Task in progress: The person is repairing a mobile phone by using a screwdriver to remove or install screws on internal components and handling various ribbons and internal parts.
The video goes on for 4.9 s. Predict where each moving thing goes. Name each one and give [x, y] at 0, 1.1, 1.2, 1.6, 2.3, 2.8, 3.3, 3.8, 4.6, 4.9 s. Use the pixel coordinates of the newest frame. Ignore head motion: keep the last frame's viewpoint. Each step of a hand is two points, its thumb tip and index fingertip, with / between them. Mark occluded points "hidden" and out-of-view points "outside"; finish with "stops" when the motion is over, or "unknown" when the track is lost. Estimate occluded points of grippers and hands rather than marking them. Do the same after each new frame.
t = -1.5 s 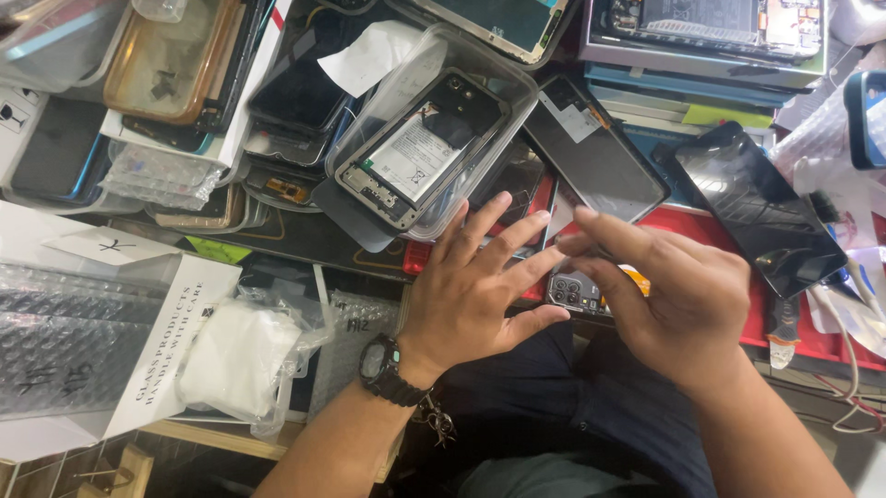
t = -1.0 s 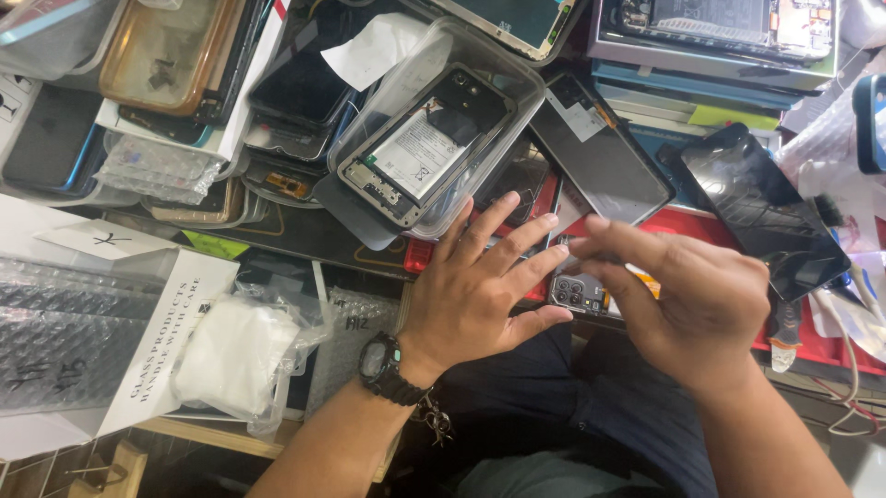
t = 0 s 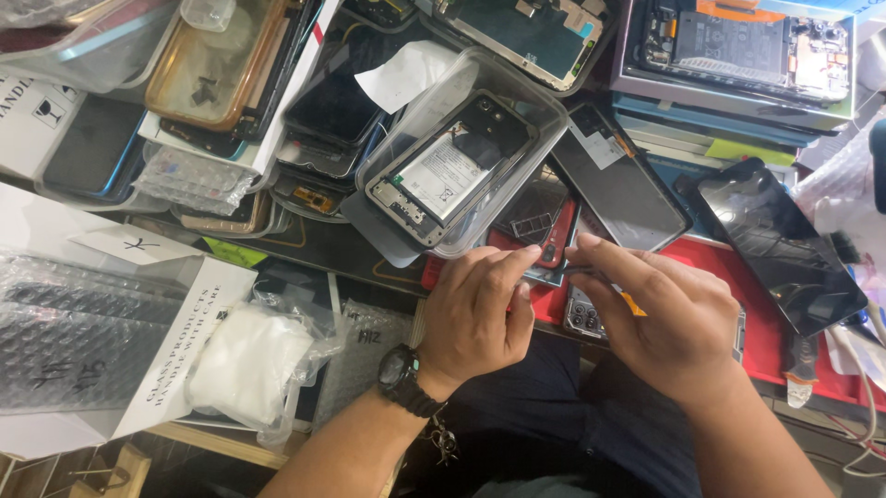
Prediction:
dark gray precision screwdriver: [592, 273] [609, 277] [609, 279] [603, 282] [623, 277] [634, 246] [623, 236] [627, 240] [615, 238] [612, 240]
left hand: [524, 281]/[531, 244] [549, 282]/[535, 273] [543, 279]/[536, 271] [540, 282]/[534, 270] [565, 296]/[542, 257] [547, 287]/[537, 255] [556, 306]/[549, 272] [592, 346]/[584, 276] stops
right hand: [573, 276]/[588, 234] [597, 276]/[645, 240] [597, 281]/[652, 247] [595, 281]/[639, 251] [609, 268]/[659, 233] [623, 244]/[652, 198] [620, 234]/[630, 190] [611, 233]/[640, 189] [616, 255]/[637, 193] [601, 253]/[626, 193]

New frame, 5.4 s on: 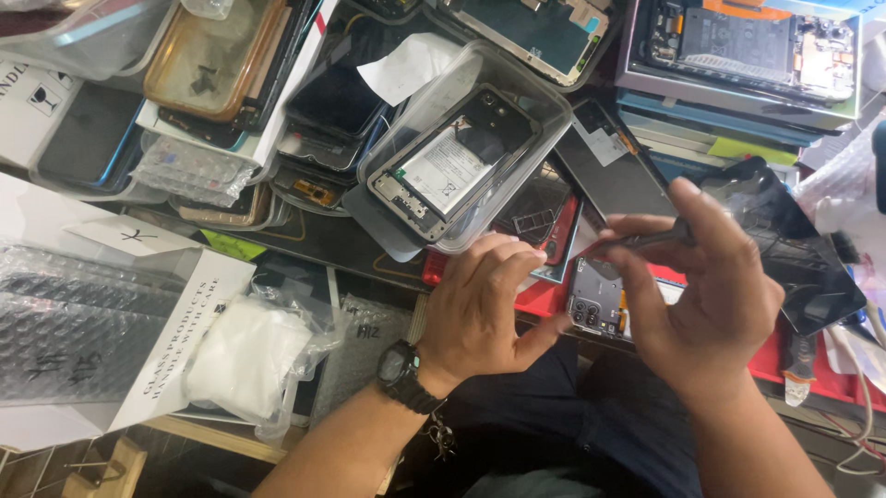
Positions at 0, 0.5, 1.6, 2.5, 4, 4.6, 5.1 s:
dark gray precision screwdriver: [637, 241] [594, 258] [620, 260] [615, 263] [623, 266] [630, 313] [614, 330]
left hand: [569, 317]/[537, 253] [541, 289]/[534, 256] [550, 277]/[540, 268] [543, 277]/[538, 270] [547, 280]/[538, 272] [564, 329]/[561, 319] [559, 326]/[563, 318]
right hand: [608, 249]/[668, 186] [576, 266]/[615, 212] [595, 269]/[664, 210] [589, 274]/[657, 216] [602, 273]/[666, 223] [609, 315]/[662, 265] [610, 336]/[617, 285]

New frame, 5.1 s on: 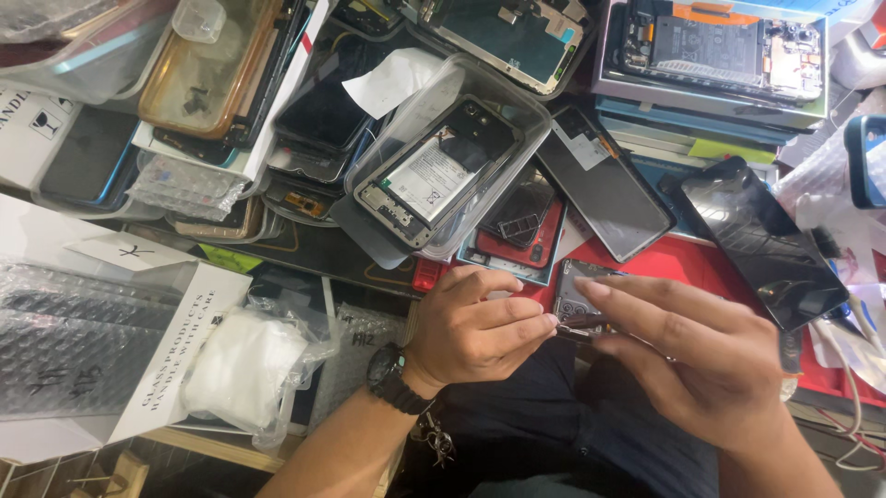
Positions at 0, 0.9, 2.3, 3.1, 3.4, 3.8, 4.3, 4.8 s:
dark gray precision screwdriver: [601, 332] [595, 336] [614, 330] [611, 324] [602, 327] [616, 313] [827, 299] [816, 300]
left hand: [550, 330]/[553, 322] [553, 332]/[551, 320] [554, 325]/[545, 317] [554, 321]/[542, 314] [554, 319]/[541, 312] [560, 324]/[547, 287] [568, 325]/[550, 287] [570, 327]/[553, 289]
right hand: [598, 338]/[602, 288] [589, 335]/[601, 290] [593, 332]/[645, 297] [591, 331]/[652, 288] [582, 326]/[633, 295] [591, 313]/[648, 276] [811, 300]/outside [799, 292]/[873, 262]

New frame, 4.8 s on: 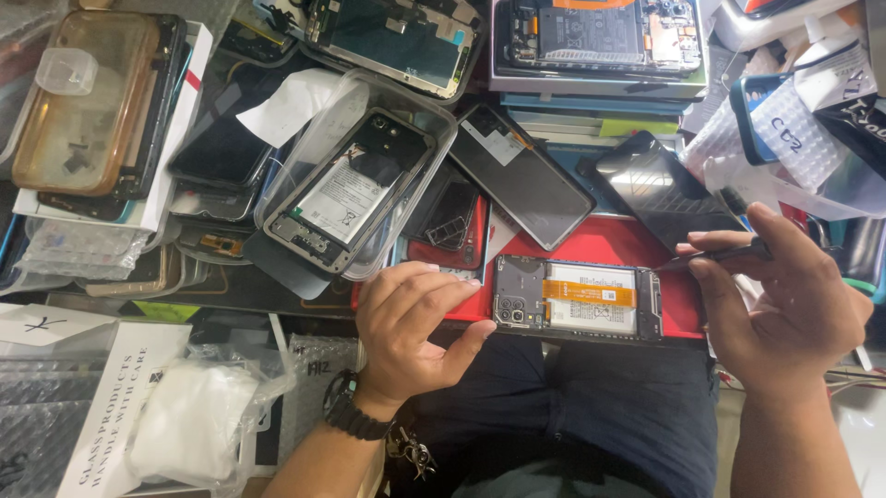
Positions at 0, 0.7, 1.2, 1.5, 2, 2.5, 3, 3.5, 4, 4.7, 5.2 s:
dark gray precision screwdriver: [714, 255] [700, 257] [699, 246] [712, 254] [712, 252] [734, 238] [498, 272] [491, 262] [508, 256] [506, 269] [514, 269]
left hand: [495, 320]/[473, 286] [491, 318]/[472, 283] [647, 410]/[656, 304] [671, 412]/[656, 297] [666, 408]/[658, 295] [604, 321]/[600, 266] [435, 286]/[443, 263] [431, 284]/[434, 263] [451, 285]/[430, 254] [451, 277]/[439, 267] [454, 277]/[442, 270]
right hand: [701, 249]/[752, 211] [698, 251]/[735, 218] [702, 254]/[723, 196] [678, 255]/[707, 200] [695, 254]/[714, 213] [697, 245]/[791, 171] [489, 284]/[519, 250] [487, 273]/[515, 235] [492, 270]/[526, 234] [499, 280]/[531, 248] [508, 280]/[545, 248]

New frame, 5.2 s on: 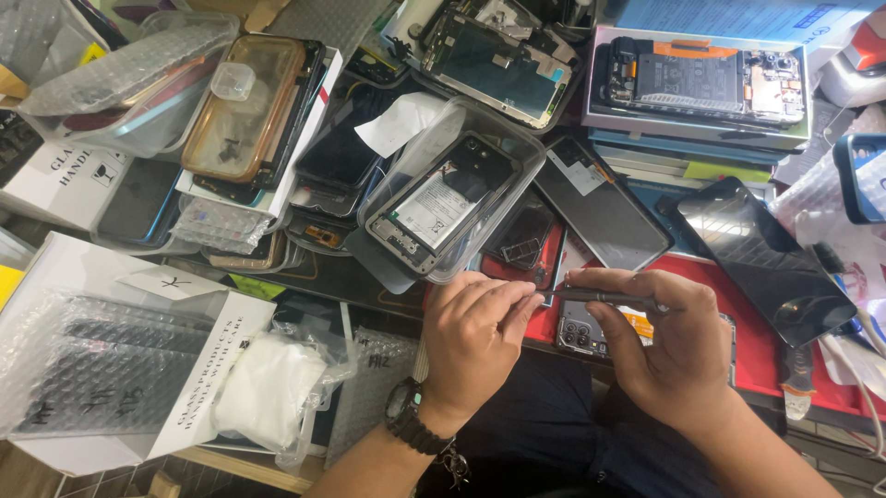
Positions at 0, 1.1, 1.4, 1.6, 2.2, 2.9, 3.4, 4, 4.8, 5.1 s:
dark gray precision screwdriver: [602, 296] [604, 298] [710, 303] [827, 304] [828, 315] [747, 337] [715, 332] stops
left hand: [537, 297]/[527, 288] [538, 299]/[533, 291] [539, 298]/[533, 287] [549, 307]/[540, 295] [548, 320]/[536, 316] [633, 334]/[627, 325] [624, 330]/[619, 321] stops
right hand: [593, 306]/[638, 280] [590, 305]/[634, 276] [683, 303]/[767, 262] [801, 299]/[885, 254] [810, 318]/[871, 272] [729, 344]/[822, 313] [701, 338]/[789, 304] [700, 337]/[785, 307] [699, 343]/[773, 305] [700, 341]/[778, 307]

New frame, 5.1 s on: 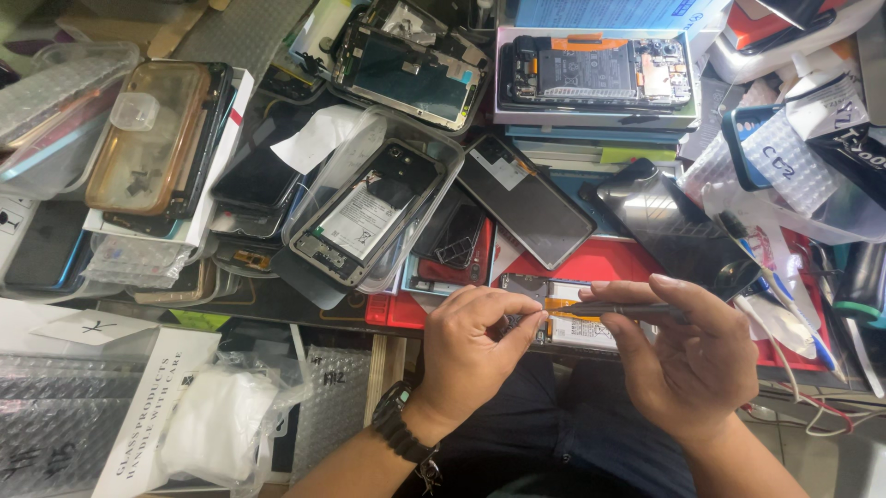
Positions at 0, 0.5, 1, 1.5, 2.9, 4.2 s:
dark gray precision screwdriver: [617, 308] [613, 308] [727, 283] [728, 277] [708, 272] [759, 298]
left hand: [541, 314]/[535, 309] [542, 317]/[533, 309] [542, 316]/[537, 305] [541, 312]/[538, 299] [646, 345]/[659, 329] [672, 311]/[664, 299]
right hand: [608, 316]/[662, 275] [601, 318]/[656, 273] [715, 279]/[773, 239] [715, 275]/[771, 235] [709, 271]/[727, 225] [731, 301]/[820, 252]

